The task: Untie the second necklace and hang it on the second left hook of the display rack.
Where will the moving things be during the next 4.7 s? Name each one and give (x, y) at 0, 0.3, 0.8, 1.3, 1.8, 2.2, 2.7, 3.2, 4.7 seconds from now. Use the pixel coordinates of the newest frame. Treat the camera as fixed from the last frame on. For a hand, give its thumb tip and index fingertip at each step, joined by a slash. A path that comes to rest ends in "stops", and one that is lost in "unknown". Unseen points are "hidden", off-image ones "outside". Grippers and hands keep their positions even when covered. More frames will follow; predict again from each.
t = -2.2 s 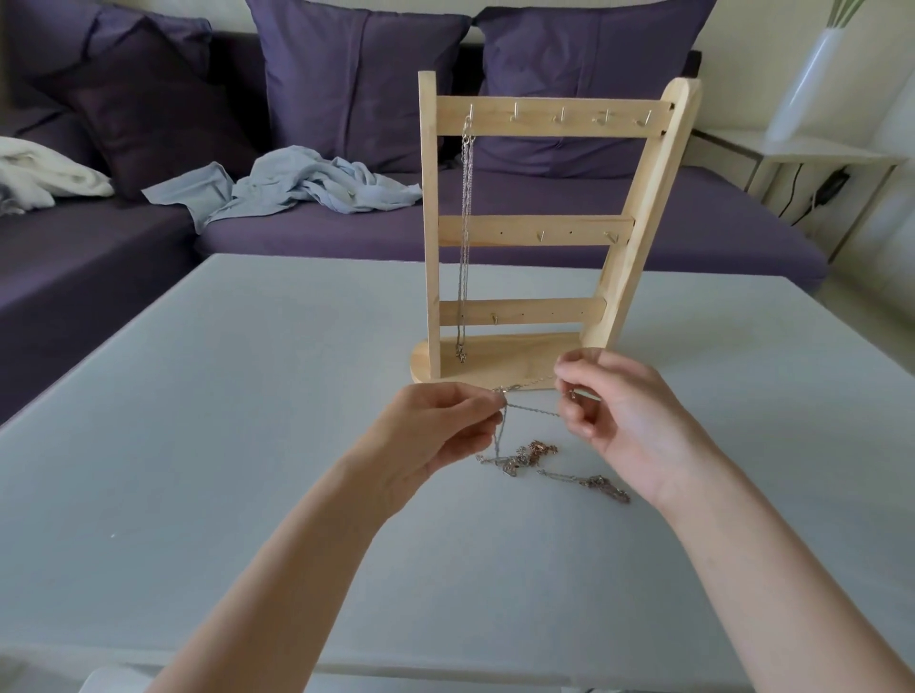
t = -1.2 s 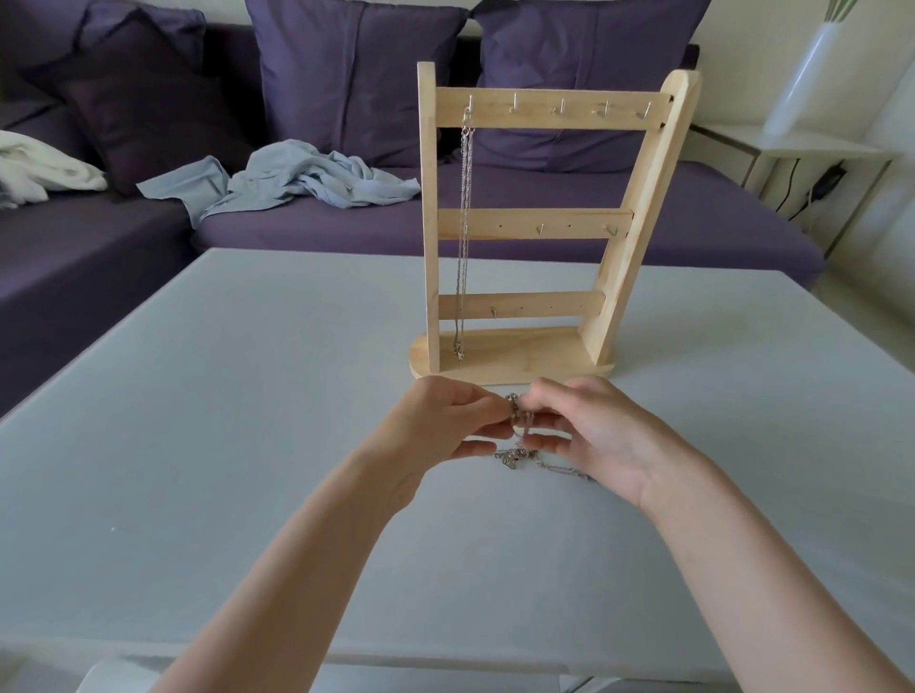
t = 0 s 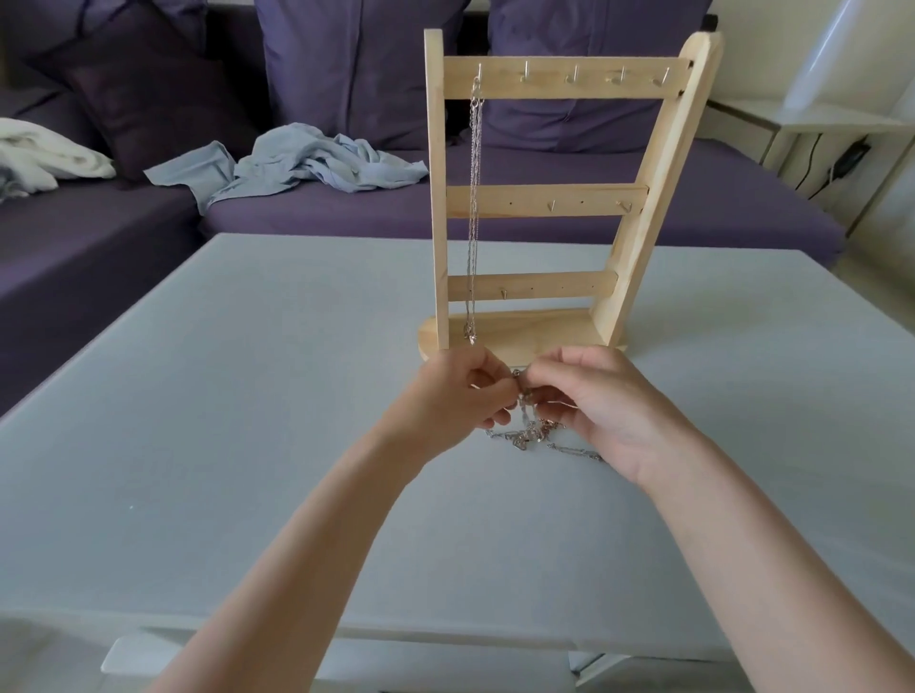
thin silver chain necklace: (522, 393) (508, 387) (522, 384) (519, 393) (506, 370) (508, 378) (528, 380) (514, 377) (518, 393)
left hand: (515, 383)/(518, 391) (497, 358)/(507, 373) (515, 363)/(508, 357) (515, 381)/(501, 376) (476, 345)/(479, 347) (476, 360)/(472, 363) (517, 380)/(527, 382) (509, 353)/(522, 366) (532, 377)/(531, 371)
right hand: (515, 383)/(522, 382) (504, 370)/(528, 356) (514, 364)/(549, 343) (509, 376)/(527, 346) (539, 360)/(552, 339) (552, 369)/(550, 367) (563, 318)/(571, 319) (529, 360)/(518, 367) (527, 362)/(521, 373)

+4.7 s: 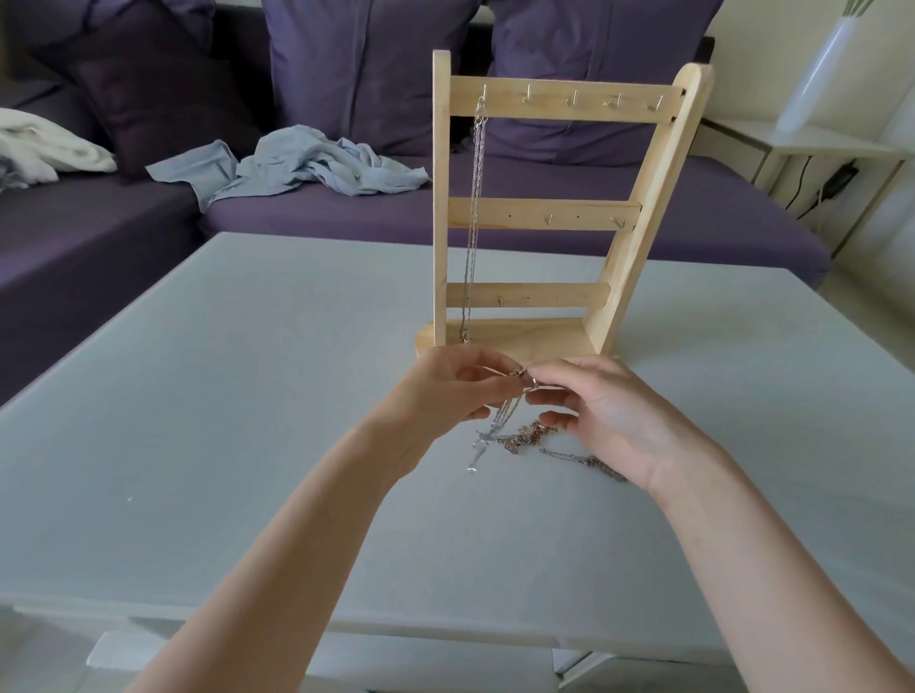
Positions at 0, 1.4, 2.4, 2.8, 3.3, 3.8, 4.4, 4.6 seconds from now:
thin silver chain necklace: (512, 399) (501, 383) (515, 370) (535, 391) (507, 397) (519, 400) (514, 404) (527, 402)
left hand: (526, 384)/(525, 378) (468, 337)/(478, 349) (458, 334)/(458, 343) (522, 372)/(534, 365) (501, 366)/(501, 366) (510, 362)/(517, 373) (514, 367)/(517, 363) (509, 355)/(506, 352)
right hand: (522, 369)/(516, 380) (532, 358)/(538, 373) (572, 350)/(571, 354) (525, 359)/(522, 370) (529, 366)/(529, 375) (522, 373)/(523, 378) (514, 384)/(516, 383) (524, 380)/(526, 378)

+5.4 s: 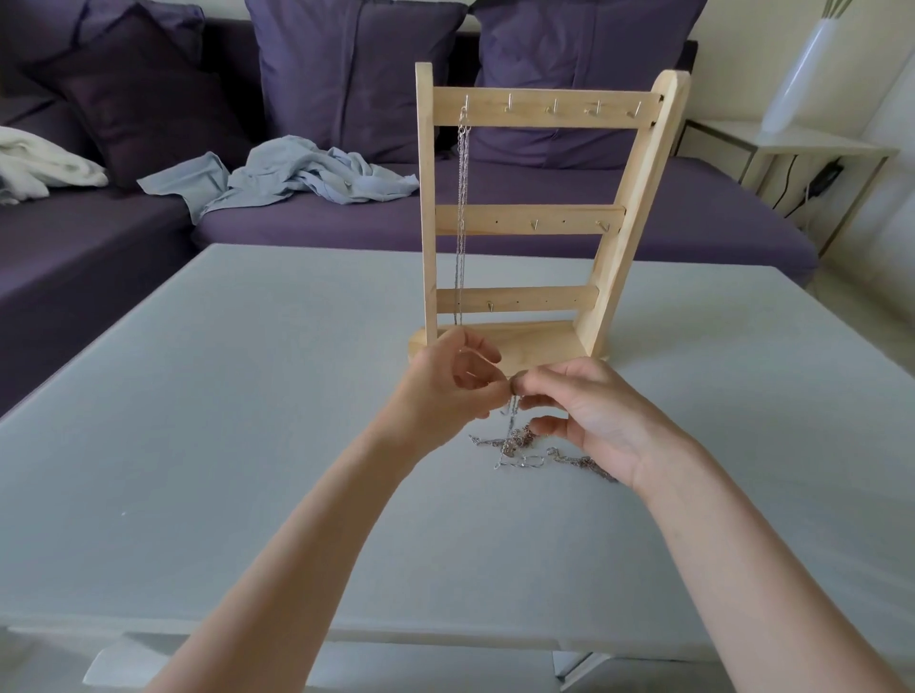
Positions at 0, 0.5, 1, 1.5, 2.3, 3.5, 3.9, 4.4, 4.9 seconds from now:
thin silver chain necklace: (512, 414) (511, 413) (516, 416) (509, 412) (514, 413) (516, 410) (507, 394) (507, 408) (495, 401)
left hand: (509, 383)/(503, 361) (517, 383)/(495, 361) (522, 383)/(504, 344) (513, 372)/(497, 348) (516, 382)/(502, 365) (506, 407)/(515, 386) (488, 364)/(488, 352) (502, 362)/(518, 362) (476, 351)/(482, 359)
right hand: (506, 386)/(497, 396) (508, 381)/(501, 390) (511, 374)/(495, 394) (505, 377)/(494, 385) (511, 389)/(504, 402) (531, 366)/(543, 350) (539, 364)/(539, 355) (501, 387)/(503, 391) (542, 358)/(554, 368)

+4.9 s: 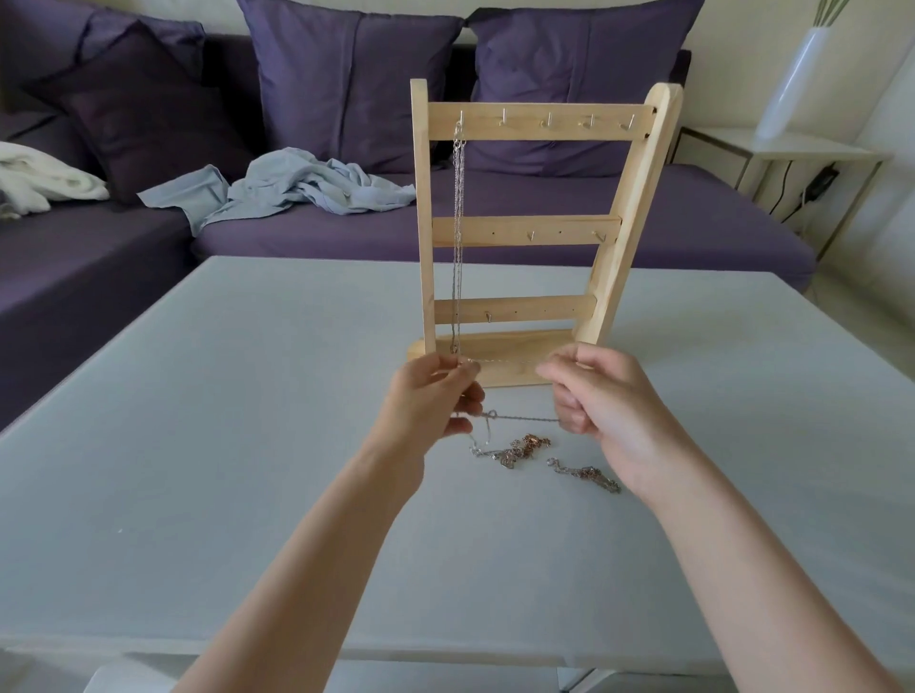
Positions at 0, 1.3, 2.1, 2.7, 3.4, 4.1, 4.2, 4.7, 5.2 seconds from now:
thin silver chain necklace: (493, 414) (486, 451) (485, 478) (500, 422) (499, 220) (495, 225) (495, 222) (489, 231) (494, 234)
left hand: (474, 364)/(479, 372) (478, 370)/(504, 401) (510, 396)/(520, 419) (482, 303)/(507, 326) (459, 208)/(485, 221) (476, 272)/(492, 283) (475, 282)/(488, 290) (455, 331)/(463, 333) (493, 449)/(499, 446)
right hand: (540, 370)/(552, 380) (490, 418)/(476, 400) (528, 393)/(499, 384) (506, 303)/(501, 314) (521, 89)/(504, 101) (505, 261)/(514, 283) (501, 280)/(508, 303) (528, 345)/(530, 356) (559, 444)/(542, 441)

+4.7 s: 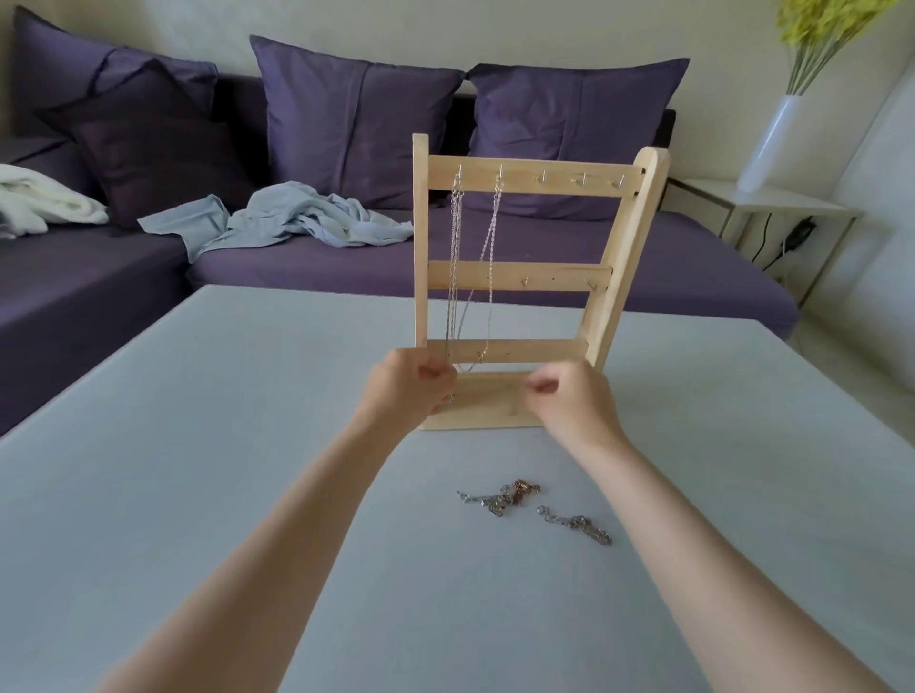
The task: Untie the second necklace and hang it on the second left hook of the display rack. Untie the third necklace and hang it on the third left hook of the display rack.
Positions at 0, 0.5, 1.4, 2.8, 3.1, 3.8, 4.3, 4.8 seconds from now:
silver necklace with pendant: (493, 502) (508, 505) (486, 470) (494, 494) (503, 479) (496, 459) (514, 476) (516, 480)
left hand: (448, 372)/(456, 374) (483, 495)/(490, 492) (478, 445)/(486, 456) (506, 476)/(501, 459) (485, 467)/(499, 463) (487, 428)/(502, 440) (494, 446)/(500, 461) (502, 436)/(502, 455)
right hand: (520, 389)/(523, 399) (551, 492)/(533, 488) (495, 455)/(489, 462) (501, 475)/(498, 449) (522, 451)/(511, 436) (498, 453)/(488, 448) (525, 440)/(524, 441) (512, 453)/(507, 455)

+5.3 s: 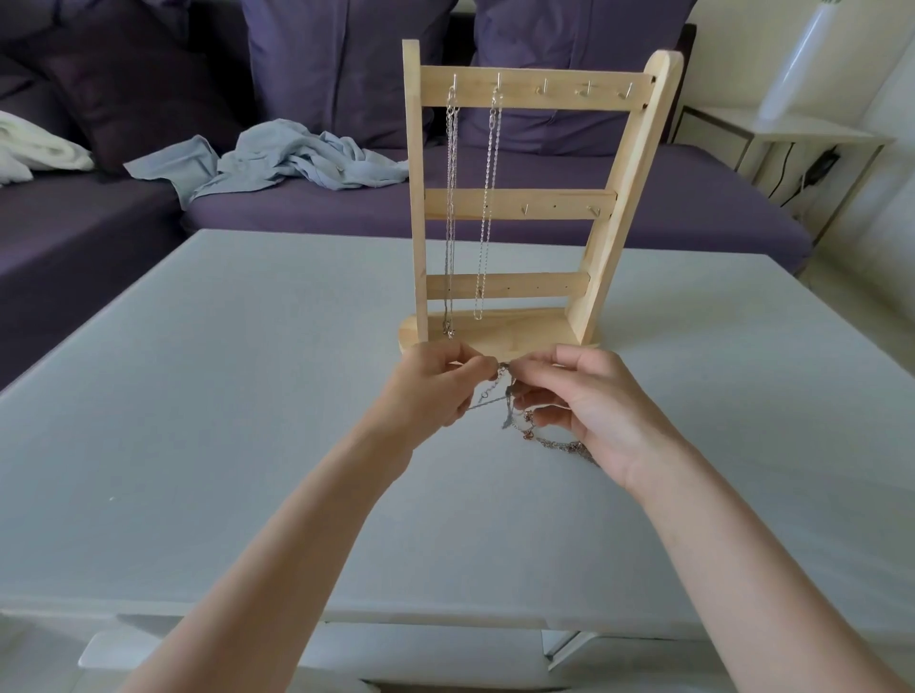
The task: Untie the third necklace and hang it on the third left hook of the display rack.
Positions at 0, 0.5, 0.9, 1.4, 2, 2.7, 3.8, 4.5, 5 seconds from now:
silver necklace with pendant: (503, 390) (504, 372) (504, 379) (513, 396) (505, 393) (498, 393) (503, 413) (485, 402) (492, 386)
left hand: (488, 361)/(489, 381) (500, 381)/(500, 394) (508, 383)/(504, 398) (513, 397)/(516, 418) (507, 378)/(521, 374) (498, 359)/(498, 369) (511, 383)/(513, 408) (485, 363)/(484, 384) (504, 378)/(509, 384)
right hand: (507, 368)/(504, 373) (527, 352)/(524, 365) (513, 366)/(499, 369) (519, 363)/(522, 376) (511, 347)/(510, 364) (499, 373)/(500, 379) (508, 383)/(524, 369) (494, 396)/(482, 385) (501, 377)/(501, 383)

